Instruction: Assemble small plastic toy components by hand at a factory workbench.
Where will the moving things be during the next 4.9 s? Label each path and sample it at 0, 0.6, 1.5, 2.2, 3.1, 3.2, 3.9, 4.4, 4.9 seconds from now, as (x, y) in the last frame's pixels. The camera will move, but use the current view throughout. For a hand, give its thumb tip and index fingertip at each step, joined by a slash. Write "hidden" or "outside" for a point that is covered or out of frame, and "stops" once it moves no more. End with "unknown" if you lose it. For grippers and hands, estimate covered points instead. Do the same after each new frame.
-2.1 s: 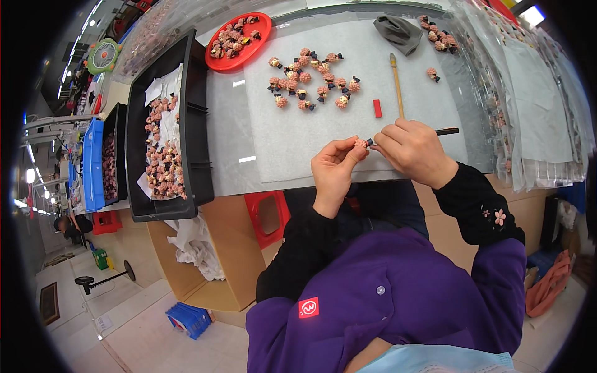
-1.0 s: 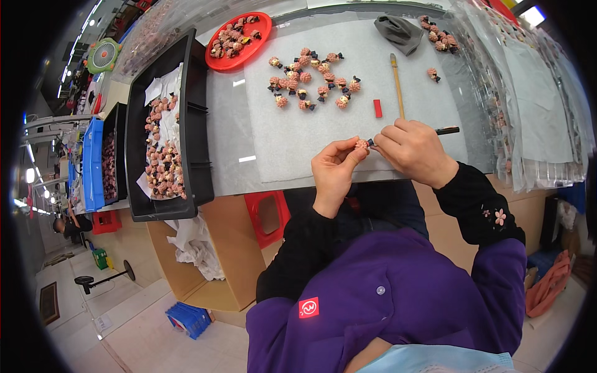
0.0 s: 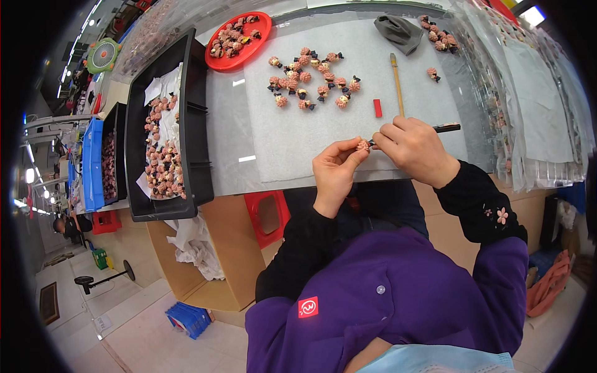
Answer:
small pink-haired toy figurine: (365, 145) (359, 142) (357, 139) (356, 139) (352, 142) (353, 143) stops
black craft knife: (416, 134) (409, 154) hidden hidden (411, 139) stops
wooden-handled brush: (399, 91) (399, 91) (399, 100) (407, 102) (386, 102) stops
left hand: (363, 151)/(359, 138) (358, 147)/(355, 136) (352, 139)/(351, 127) (349, 137)/(350, 124) (343, 144)/(347, 133) (345, 145)/(348, 133) (350, 148)/(350, 136) stops
right hand: (388, 146)/(386, 139) (378, 169)/(383, 161) (397, 84)/(398, 70) (405, 75)/(403, 64) (393, 131)/(384, 117) (383, 137)/(376, 124) (374, 148)/(369, 134) (374, 149)/(372, 138) (377, 150)/(373, 143)

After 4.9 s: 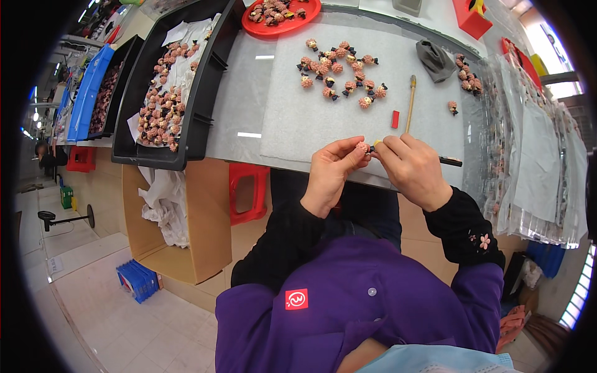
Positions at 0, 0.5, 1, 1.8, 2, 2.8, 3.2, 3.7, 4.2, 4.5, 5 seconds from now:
black craft knife: (418, 155) (417, 157) (417, 157) (417, 157) (417, 156) (417, 157) (442, 146) (448, 147) (452, 147) stops
wooden-handled brush: (409, 116) (409, 116) (409, 116) (409, 116) (409, 116) (409, 116) (409, 116) (407, 118) (434, 131) (437, 120) (440, 105)

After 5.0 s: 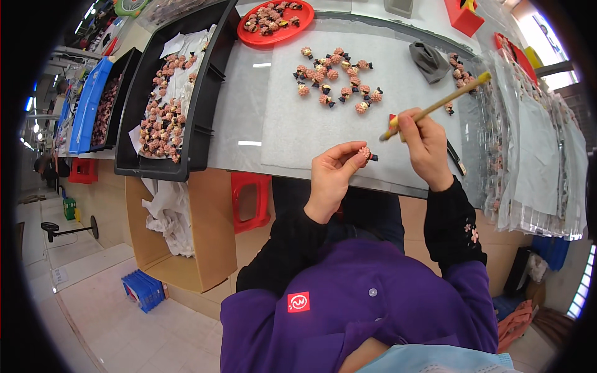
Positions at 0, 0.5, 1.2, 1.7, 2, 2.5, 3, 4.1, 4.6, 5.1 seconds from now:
small pink-haired toy figurine: (367, 150) (365, 150) (369, 142) (363, 133) (363, 133) (363, 134) (365, 136) (372, 144) stops
wooden-handled brush: (435, 106) (416, 125) (420, 122) stops
small red sanding block: (392, 119) (392, 119) (392, 119) (389, 124) (387, 125) (378, 134) (373, 133) (376, 138) stops
right hand: (402, 117)/(396, 122) (422, 106)/(414, 94) (421, 131)/(422, 119) (393, 132)/(394, 119) (390, 130)/(393, 122) (381, 136)/(380, 128) (377, 138)/(377, 131) (383, 141)/(379, 139) stops

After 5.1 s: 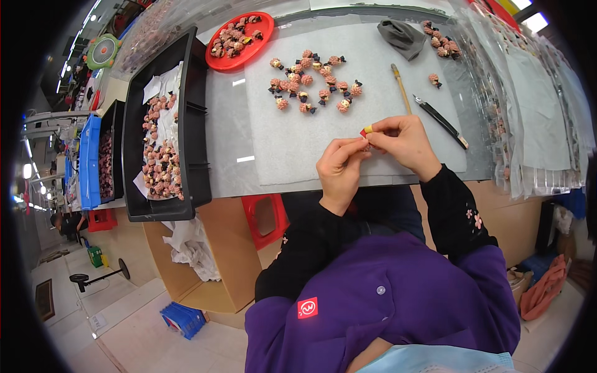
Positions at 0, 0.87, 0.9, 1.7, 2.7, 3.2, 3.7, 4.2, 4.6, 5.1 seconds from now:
small pink-haired toy figurine: (364, 141) (352, 133) (353, 132) (358, 136) (359, 137) (353, 135) (354, 133) (400, 92) (457, 70) (465, 68)
small red sanding block: (364, 134) (361, 142) (363, 143) (371, 137) (364, 132) (381, 119) (374, 108) (376, 115) stops
left hand: (365, 150)/(369, 141) (349, 135)/(346, 128) (349, 135)/(345, 128) (358, 142)/(352, 128) (359, 143)/(355, 133) (350, 137)/(346, 126) (353, 141)/(348, 126) (346, 142)/(343, 128) (345, 138)/(343, 127) unknown
right hand: (373, 137)/(371, 134) (369, 146)/(369, 143) (371, 149)/(371, 146) (377, 141)/(374, 133) (368, 139)/(366, 134) (386, 127)/(387, 122) (382, 118)/(382, 112) (406, 99)/(404, 96) (451, 72)/(457, 70) (441, 85)/(452, 70)

